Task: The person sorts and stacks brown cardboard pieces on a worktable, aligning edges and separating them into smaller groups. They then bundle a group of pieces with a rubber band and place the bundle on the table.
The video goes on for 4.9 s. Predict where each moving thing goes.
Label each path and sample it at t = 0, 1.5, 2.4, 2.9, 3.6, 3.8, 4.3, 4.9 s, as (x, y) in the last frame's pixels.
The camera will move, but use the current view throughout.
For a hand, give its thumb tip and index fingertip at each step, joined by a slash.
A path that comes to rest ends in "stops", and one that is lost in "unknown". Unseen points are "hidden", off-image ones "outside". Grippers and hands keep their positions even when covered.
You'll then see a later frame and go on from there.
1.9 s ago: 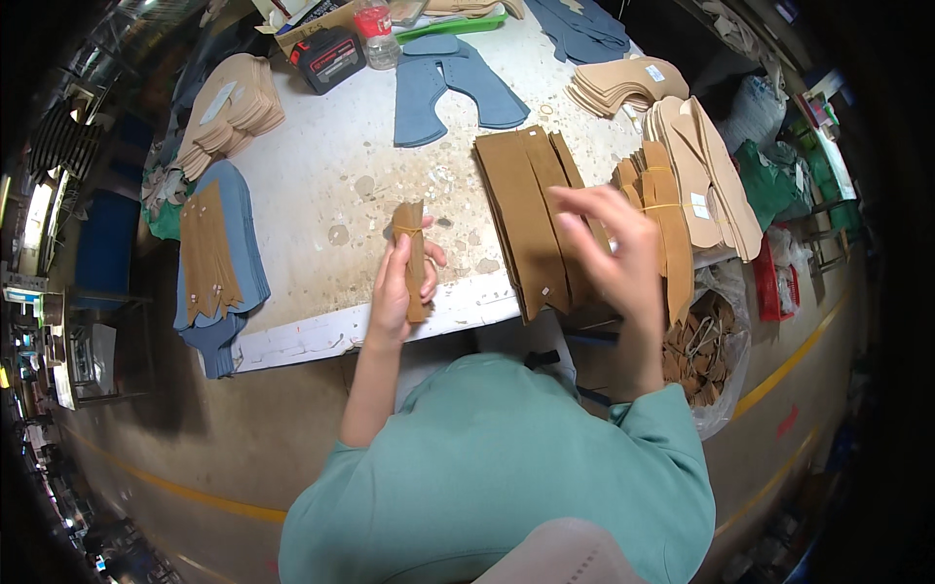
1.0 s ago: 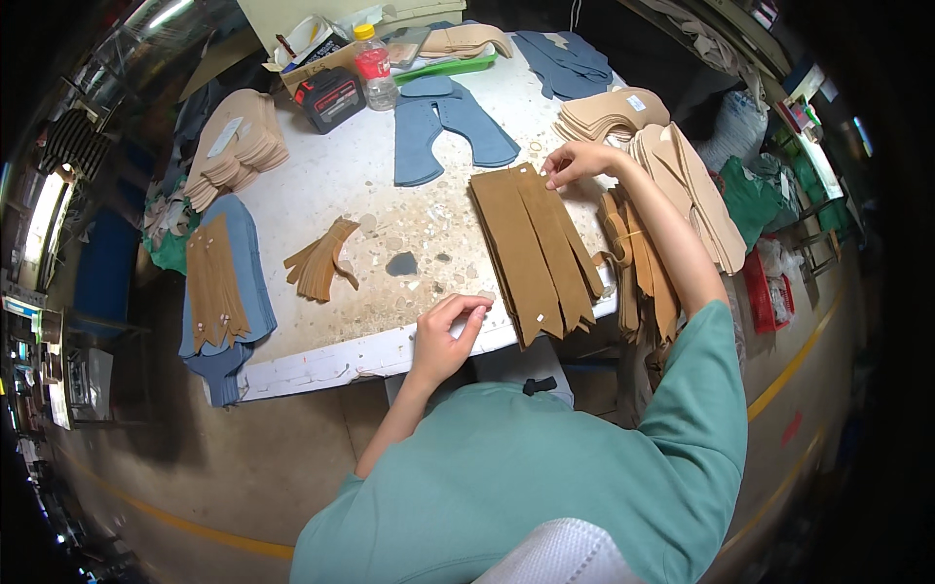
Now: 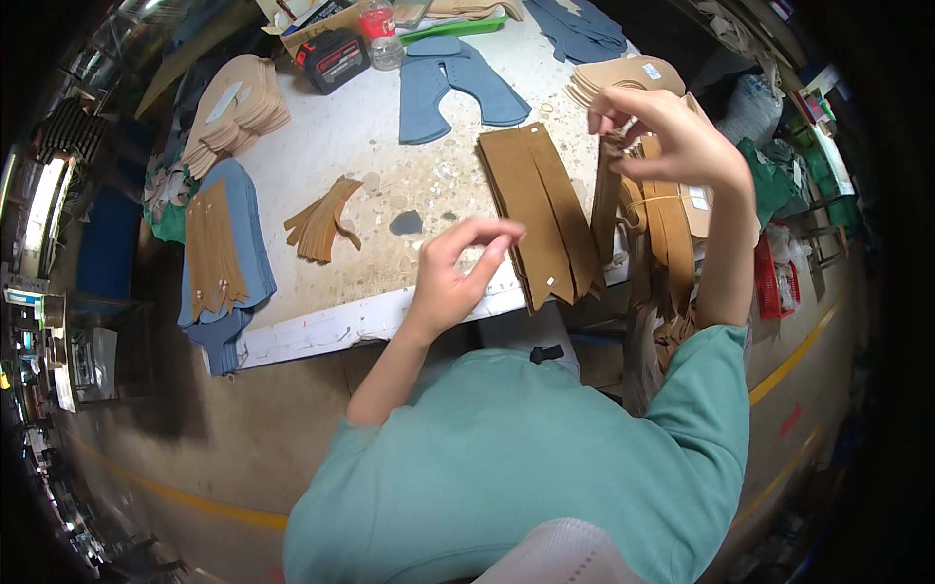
long bundle of brown strips: (605, 201) (386, 283) (409, 231) (409, 254) (402, 261) (403, 259) (410, 260) (411, 259)
left hand: (502, 243)/(514, 230) (435, 279)/(424, 247) (423, 239)/(405, 213) (413, 230)/(410, 211) (403, 239)/(401, 213) stops
right hand: (626, 165)/(604, 132) (426, 292)/(441, 227) (423, 223)/(436, 206) (422, 224)/(422, 203) (425, 231)/(434, 176) (428, 228)/(439, 178) (430, 227)/(444, 189) (424, 224)/(436, 179)

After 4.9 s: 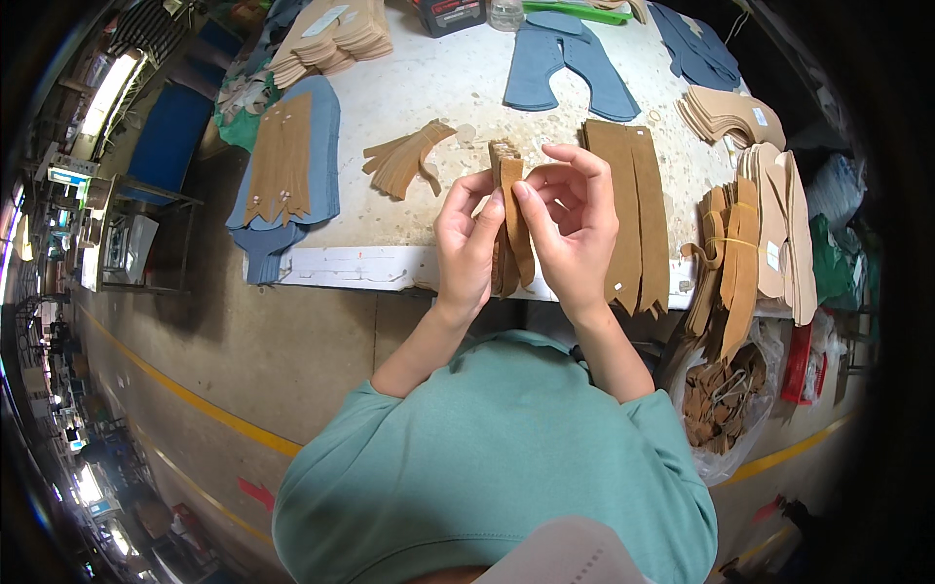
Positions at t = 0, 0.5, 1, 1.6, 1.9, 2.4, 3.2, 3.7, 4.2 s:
long bundle of brown strips: (510, 219) (467, 186) (454, 221) (449, 210) (425, 183) (477, 210) (513, 238) (497, 284) (547, 223)
yellow rubber band: hidden hidden hidden hidden hidden (613, 89) (554, 208) (615, 210) (521, 260)
left hand: (496, 194)/(499, 173) (462, 165)/(453, 148) (494, 225)/(486, 194) (471, 219)/(469, 180) (390, 197)/(411, 128) (469, 244)/(473, 152) (505, 252)/(528, 206) (462, 281)/(534, 239) (542, 227)/(548, 221)
right hand: (520, 188)/(545, 148) (483, 232)/(497, 184) (517, 221)/(532, 172) (605, 170)/(601, 141) (650, 112)/(653, 110) (608, 97)/(607, 86) (559, 209)/(577, 158) (614, 241)/(574, 193) (503, 328)/(516, 289)

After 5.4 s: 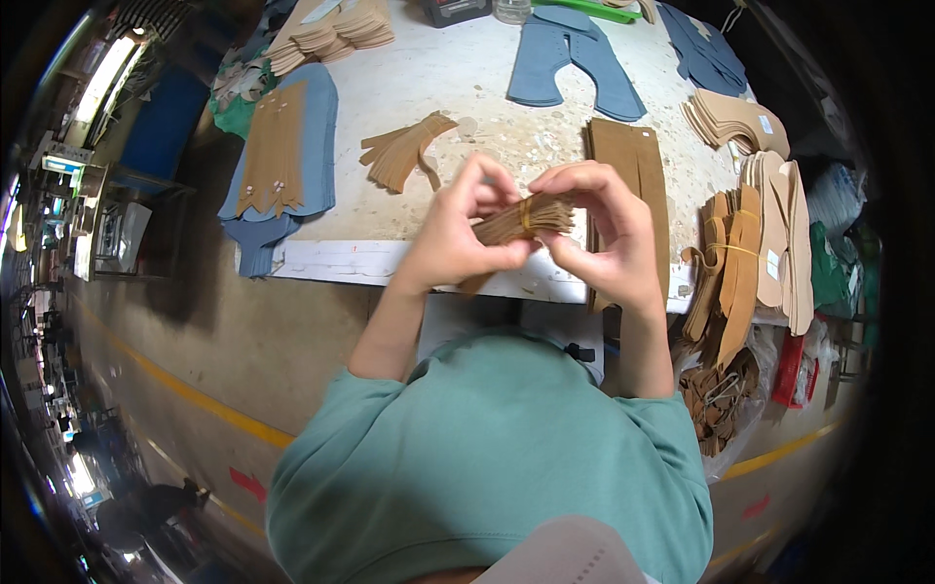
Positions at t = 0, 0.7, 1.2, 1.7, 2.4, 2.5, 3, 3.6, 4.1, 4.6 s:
short bundle of brown strips: (405, 150) (405, 150) (405, 150) (447, 144) (504, 190) (502, 188) (488, 183) (418, 119) stops
long bundle of brown strips: (505, 228) (394, 130) (421, 154) (466, 195) (408, 211) (408, 211) (480, 217) (407, 162) stops
yellow rubber band: (526, 216) (438, 92) (479, 131) (509, 189) hidden hidden hidden hidden hidden hidden
stack of wide notched brown pieces: (614, 158) (614, 158) (614, 158) (614, 158) (614, 158) (614, 158) (614, 158) (614, 158) (614, 158) (624, 221)
left hand: (530, 245)/(513, 190) (394, 159)/(376, 124) (401, 180)/(394, 153) (456, 161)/(443, 133) (512, 206)/(509, 170) (511, 198)/(502, 164) (491, 200)/(493, 161) (429, 143)/(412, 108) (592, 228)/(619, 195) (587, 173)/(624, 151)
right hand: (552, 233)/(553, 187) (622, 197)/(622, 175) (634, 199)/(631, 179) (546, 194)/(545, 178) (537, 184)/(544, 176) (526, 203)/(530, 195) (599, 210)/(605, 206) (663, 244)/(663, 237) (597, 237)/(616, 213) (626, 242)/(622, 229)

